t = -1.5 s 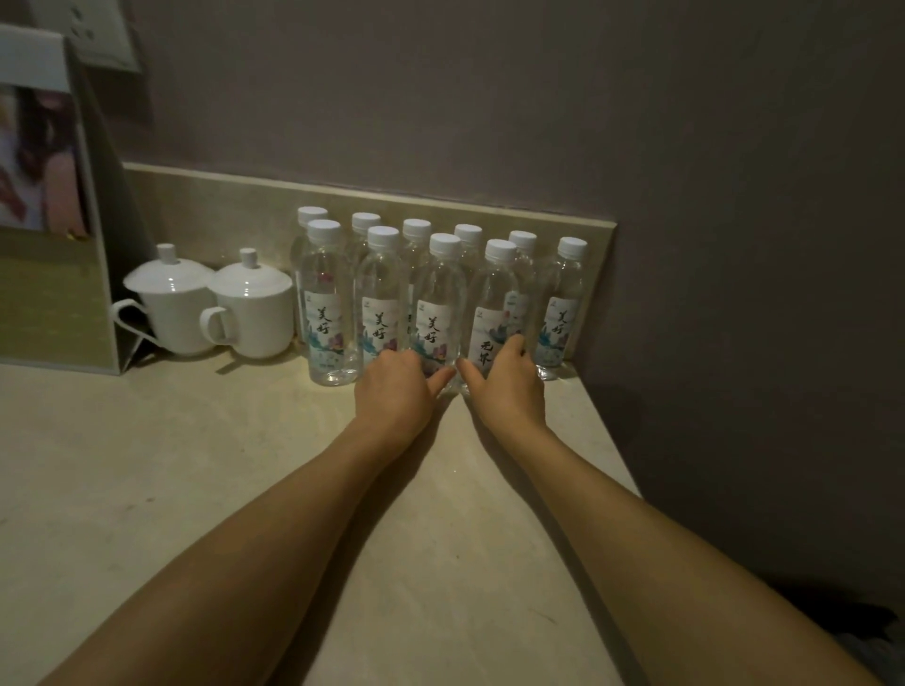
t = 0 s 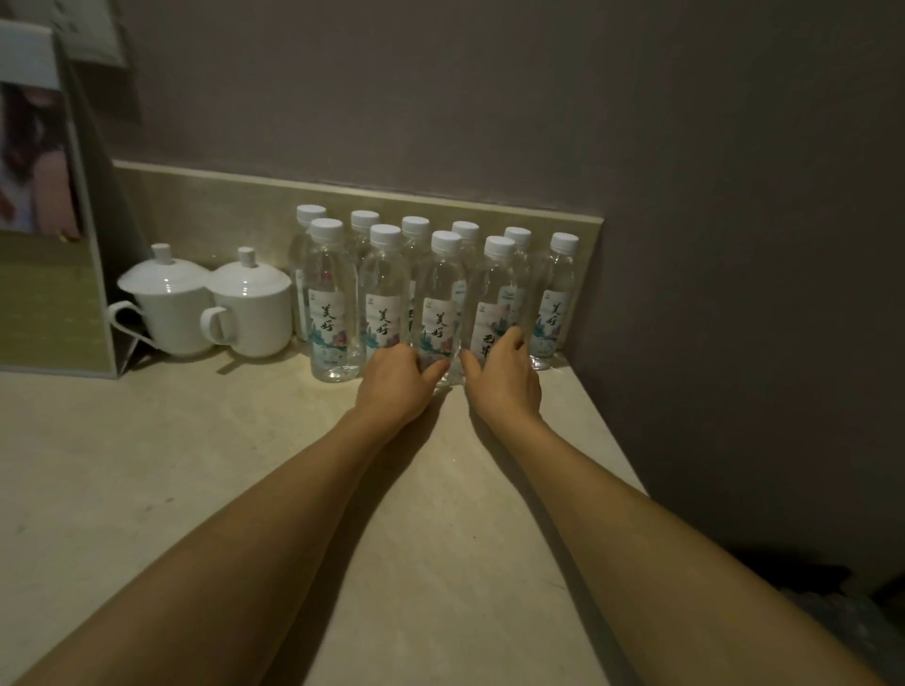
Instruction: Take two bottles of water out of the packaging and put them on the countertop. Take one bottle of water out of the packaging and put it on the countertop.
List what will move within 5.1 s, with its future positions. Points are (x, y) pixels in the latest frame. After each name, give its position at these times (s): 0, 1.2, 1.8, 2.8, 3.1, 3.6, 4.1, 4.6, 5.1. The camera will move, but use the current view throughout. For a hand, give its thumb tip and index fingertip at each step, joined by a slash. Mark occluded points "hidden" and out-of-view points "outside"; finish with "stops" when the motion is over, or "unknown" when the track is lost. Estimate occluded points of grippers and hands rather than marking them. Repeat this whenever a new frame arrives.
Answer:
clear plastic shrink-wrap bottle packaging: hidden (722, 651) (722, 651) (732, 671) (708, 685) (699, 667) (719, 675) (759, 672) (763, 660)
left hand: (445, 357)/(429, 384) (678, 384)/(665, 401) outside (885, 669)/outside unknown
right hand: (464, 347)/(507, 333) (776, 388)/(778, 377) outside outside (899, 672)/outside outside outside outside (900, 657)/outside

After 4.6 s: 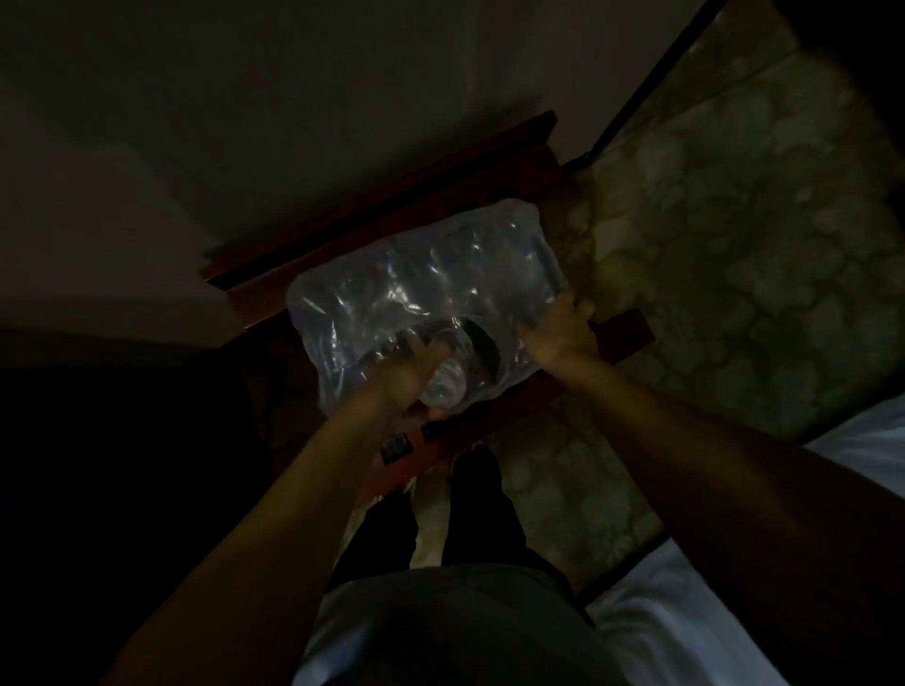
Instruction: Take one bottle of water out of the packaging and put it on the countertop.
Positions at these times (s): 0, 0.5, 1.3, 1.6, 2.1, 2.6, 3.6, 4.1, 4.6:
clear water bottle with white cap: (440, 376) (427, 404) hidden hidden hidden hidden hidden hidden hidden
left hand: (451, 344)/(453, 369) (420, 383)/(434, 403) unknown
right hand: (513, 320)/(565, 292) (436, 355)/(435, 387) unknown

